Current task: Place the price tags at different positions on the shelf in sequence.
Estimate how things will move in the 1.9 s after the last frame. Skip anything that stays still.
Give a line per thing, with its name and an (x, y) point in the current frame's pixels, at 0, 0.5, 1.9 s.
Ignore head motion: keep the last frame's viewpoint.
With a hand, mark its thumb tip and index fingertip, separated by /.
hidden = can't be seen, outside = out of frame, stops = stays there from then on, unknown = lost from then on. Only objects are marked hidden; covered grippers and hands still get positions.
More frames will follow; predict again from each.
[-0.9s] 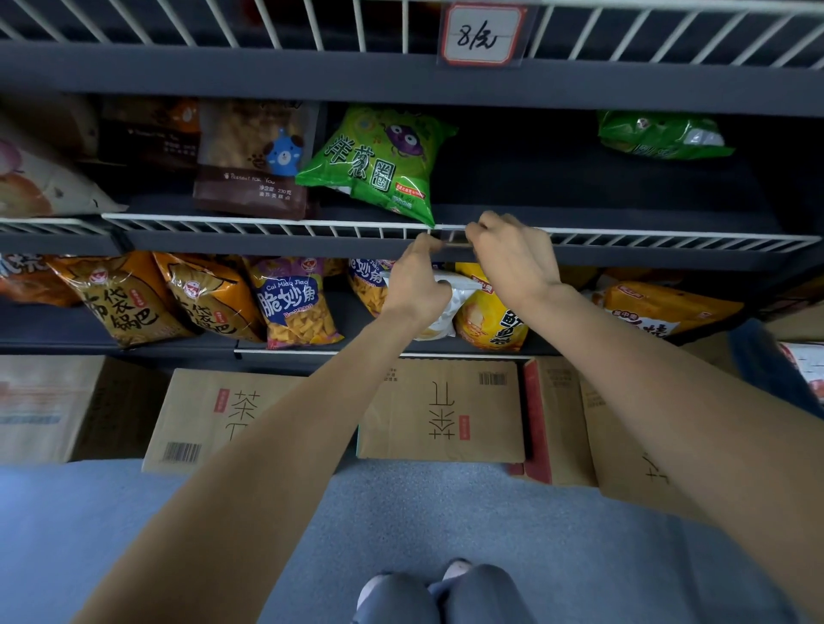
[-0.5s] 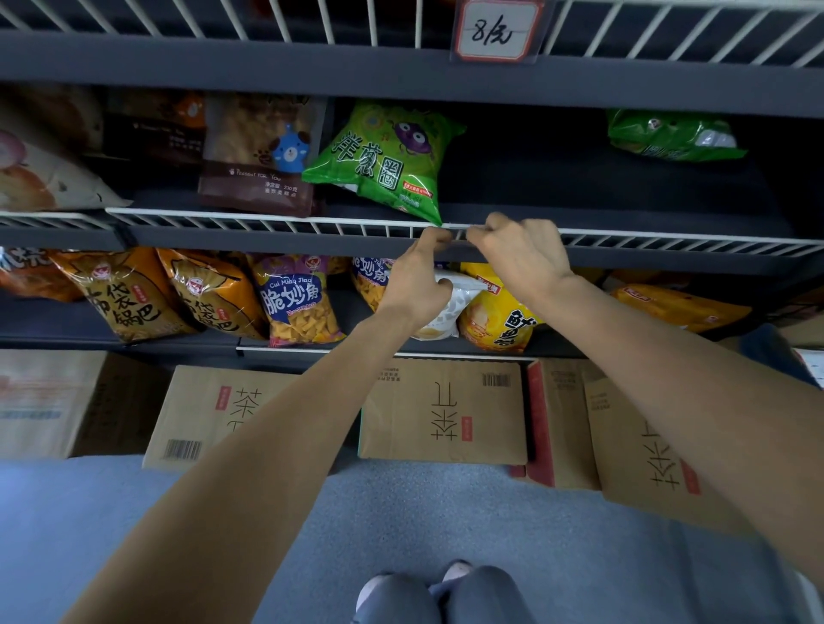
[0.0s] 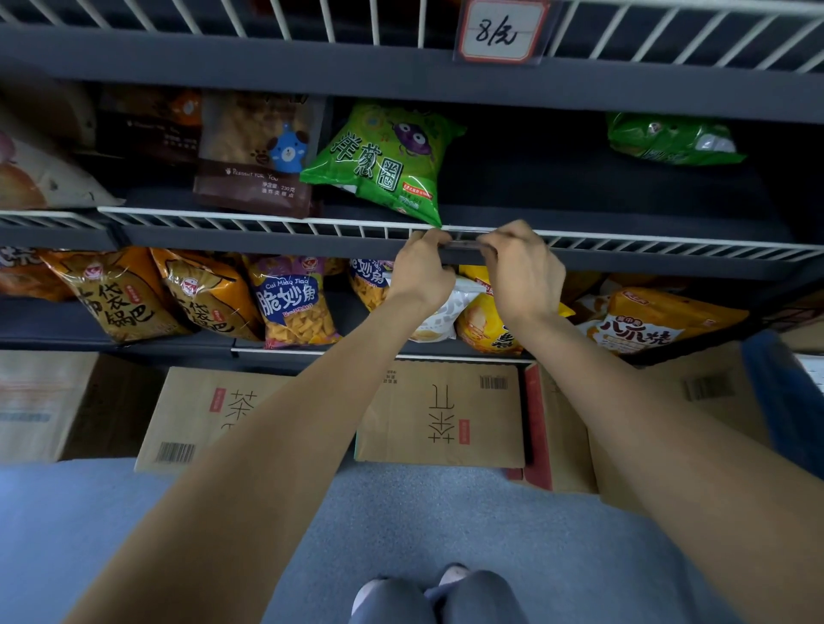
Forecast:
right hand: (493, 247)/(486, 237) (499, 285)/(492, 251) (494, 268)/(490, 232)

